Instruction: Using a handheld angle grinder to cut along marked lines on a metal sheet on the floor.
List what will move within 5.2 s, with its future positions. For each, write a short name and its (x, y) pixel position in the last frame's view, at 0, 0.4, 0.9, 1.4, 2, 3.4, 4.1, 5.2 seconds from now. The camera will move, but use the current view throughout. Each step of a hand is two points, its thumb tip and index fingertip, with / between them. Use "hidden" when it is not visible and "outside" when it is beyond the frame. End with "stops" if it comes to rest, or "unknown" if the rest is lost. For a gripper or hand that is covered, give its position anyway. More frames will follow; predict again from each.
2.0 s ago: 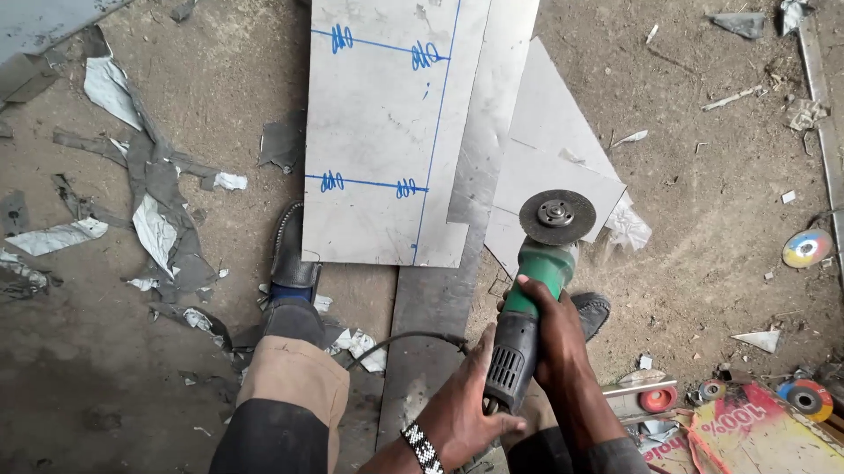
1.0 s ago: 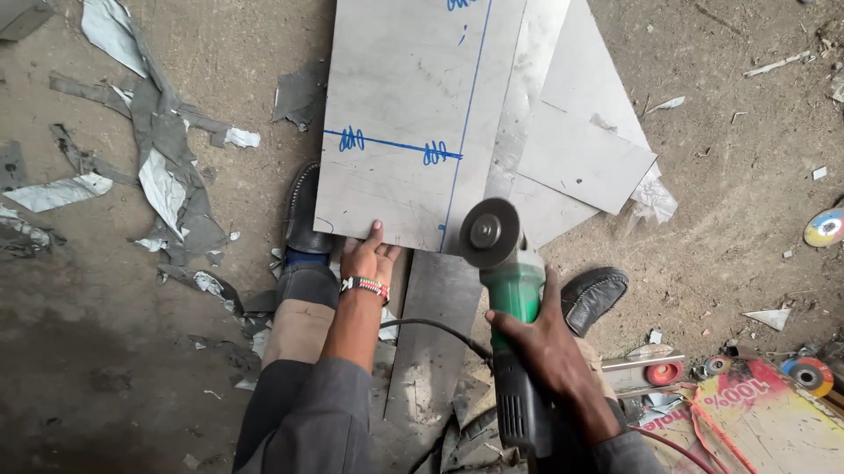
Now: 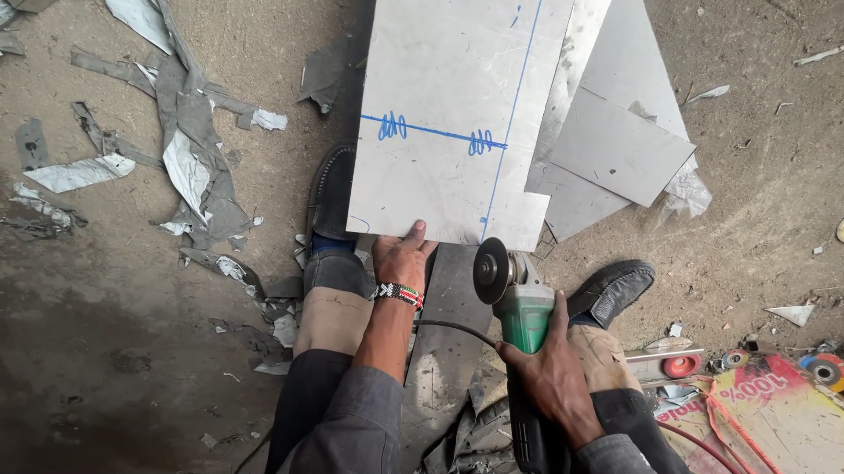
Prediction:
green angle grinder: (526, 332) (526, 331) (524, 332) (526, 323) (526, 324) (526, 320) (529, 318) (596, 398)
metal sheet with blue marked lines: (455, 72) (454, 72) (457, 70) (460, 60) (463, 57) (467, 63) (470, 66) (509, 102)
left hand: (422, 225)/(419, 232) (422, 226)/(419, 219) (424, 231)/(419, 233) (423, 230)/(418, 234) (423, 230)/(421, 226) (423, 230)/(418, 223) (422, 232)/(419, 237) (409, 269)/(425, 261)
right hand: (501, 344)/(565, 289) (501, 344)/(564, 288) (500, 344)/(560, 291) (499, 338)/(562, 285) (502, 337)/(563, 286) (501, 334)/(559, 282) (505, 331)/(561, 279) (578, 429)/(622, 347)

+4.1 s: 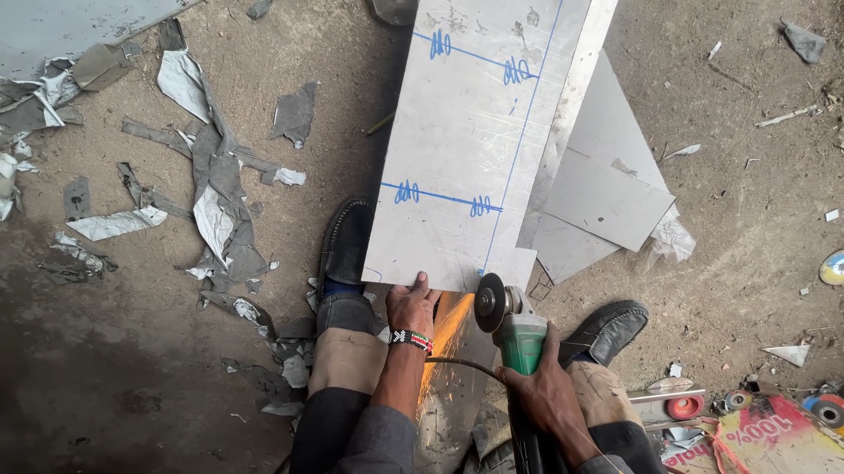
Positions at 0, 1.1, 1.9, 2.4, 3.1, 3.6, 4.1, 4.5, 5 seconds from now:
green angle grinder: (524, 355) (586, 432) (579, 419) (580, 413) (577, 417) (578, 412) (575, 406) (581, 402) (578, 398)
metal sheet with blue marked lines: (466, 132) (490, 163) (494, 161) (495, 169) (501, 176) (508, 177) (509, 174) stops
left hand: (425, 273)/(422, 277) (413, 309)/(427, 301) (415, 306)/(427, 307) (414, 312)/(433, 311) (418, 314)/(435, 311) (422, 314)/(430, 311) stops
right hand: (501, 368)/(553, 319) (569, 461)/(610, 383) (561, 443)/(604, 371) (560, 434)/(608, 364) (561, 444)/(607, 376) (561, 438)/(603, 375) (559, 435)/(604, 373) (563, 429)/(607, 368) (561, 427)/(611, 367)

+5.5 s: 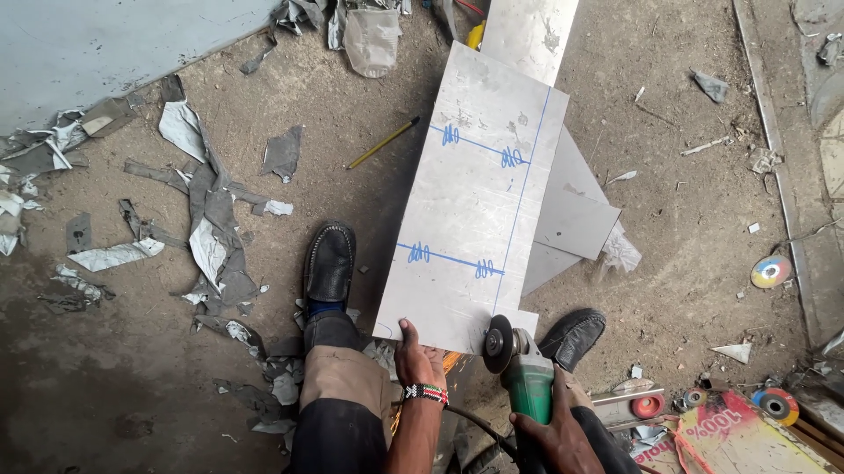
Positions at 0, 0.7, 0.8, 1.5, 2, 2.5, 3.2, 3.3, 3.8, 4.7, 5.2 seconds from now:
green angle grinder: (530, 392) (533, 385) (535, 384) (572, 392) (583, 452) outside outside outside outside (424, 445) (418, 444)
metal sheet with blue marked lines: (472, 203) (475, 203) (476, 203) (493, 191) (363, 291) (280, 334) (296, 320) stops
left hand: (401, 323)/(409, 320) (403, 322)/(410, 321) (403, 323)/(411, 321) (437, 310)/(433, 307) (345, 447)/(363, 461) (318, 464)/(320, 452) (336, 442)/(340, 436) (335, 445)/(335, 438) (330, 449)/(336, 438) (339, 443)/(342, 432) (338, 442)/(342, 432)
right hand: (514, 414)/(553, 361) (517, 407)/(560, 356) (517, 406)/(560, 356) (559, 412)/(587, 348) outside/(588, 374) outside/(473, 426) outside/(421, 427) outside/(418, 424) outside/(417, 417) outside/(437, 395) outside/(431, 397)

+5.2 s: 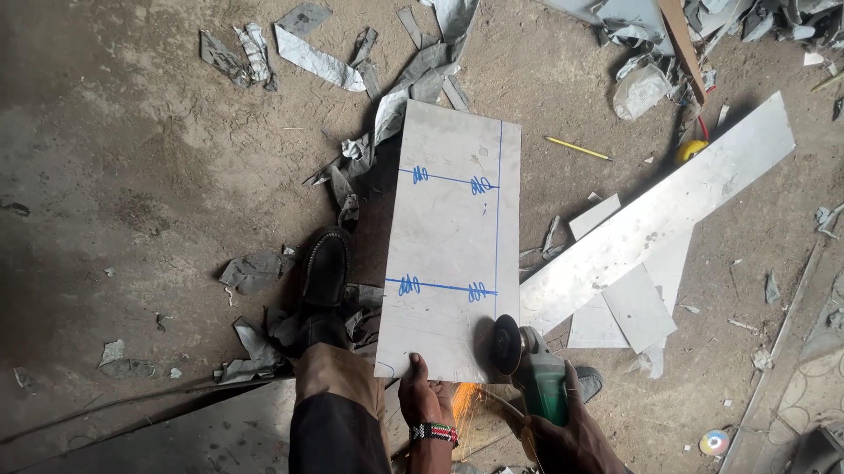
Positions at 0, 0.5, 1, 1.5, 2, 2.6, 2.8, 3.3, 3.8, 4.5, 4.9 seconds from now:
green angle grinder: (545, 392) (544, 388) (546, 383) (540, 379) (537, 374) (532, 380) (535, 379) (534, 374) (532, 371) (531, 363) (531, 359)
left hand: (416, 356)/(418, 351) (418, 356)/(414, 350) (408, 355)/(410, 349) (386, 356)/(396, 356) (389, 357)/(389, 359) (386, 356)/(402, 355) (387, 358)/(404, 353) (387, 358)/(404, 356) (386, 358)/(395, 357) (385, 357)/(400, 353) (386, 357)/(395, 359)
right hand: (530, 419)/(569, 361) (531, 413)/(568, 356) (533, 410)/(570, 350) (531, 407)/(560, 347) (530, 400)/(557, 342) (520, 404)/(544, 350) (523, 402)/(554, 347) (522, 398)/(551, 342) (523, 393)/(556, 338) (517, 385)/(550, 333) (519, 382)/(545, 327)

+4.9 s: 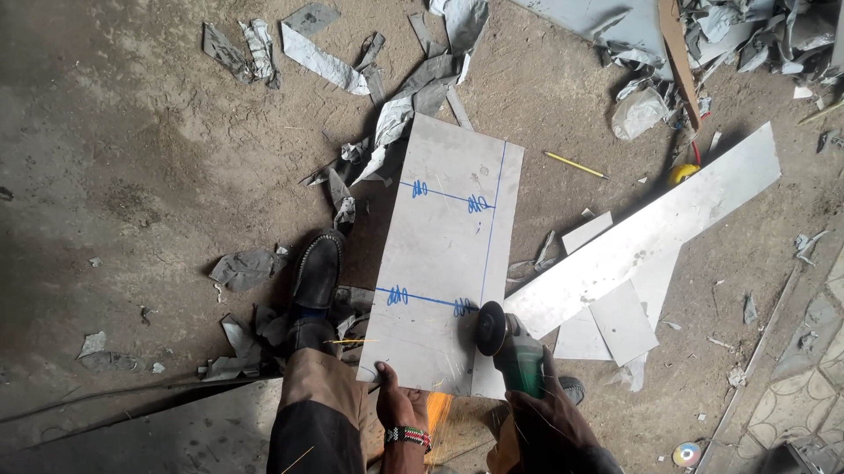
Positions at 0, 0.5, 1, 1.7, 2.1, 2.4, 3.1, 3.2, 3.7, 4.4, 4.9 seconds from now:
green angle grinder: (522, 373) (524, 366) (527, 350) (529, 338) (523, 370) (525, 356) (526, 348) (527, 341) (526, 321) (527, 300) (529, 290)
right hand: (511, 395)/(538, 341) (511, 387)/(542, 335) (513, 372)/(534, 329) (515, 359)/(539, 316) (514, 377)/(537, 330) (513, 378)/(542, 330) (512, 370)/(536, 322) (512, 363)/(539, 316) (513, 341)/(530, 304) (515, 320)/(531, 286) (515, 306)/(532, 275)

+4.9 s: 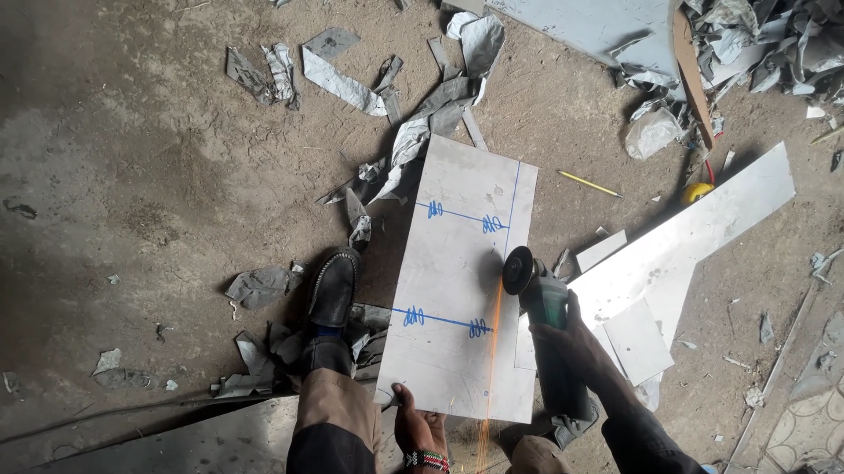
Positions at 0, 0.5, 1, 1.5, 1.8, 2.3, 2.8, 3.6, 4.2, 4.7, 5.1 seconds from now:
green angle grinder: (549, 312) (544, 363) (544, 362) (538, 361) (543, 356) (545, 352) (545, 347) (545, 334) (543, 325) (547, 310) (549, 301)
right hand: (535, 329)/(551, 296) (530, 389)/(557, 340) (528, 384)/(553, 337) (526, 384)/(552, 337) (521, 382)/(547, 336) (513, 375)/(548, 327) (518, 368)/(550, 323) (532, 355)/(551, 319) (528, 344)/(547, 311) (534, 328)/(554, 291) (536, 320)/(556, 286)

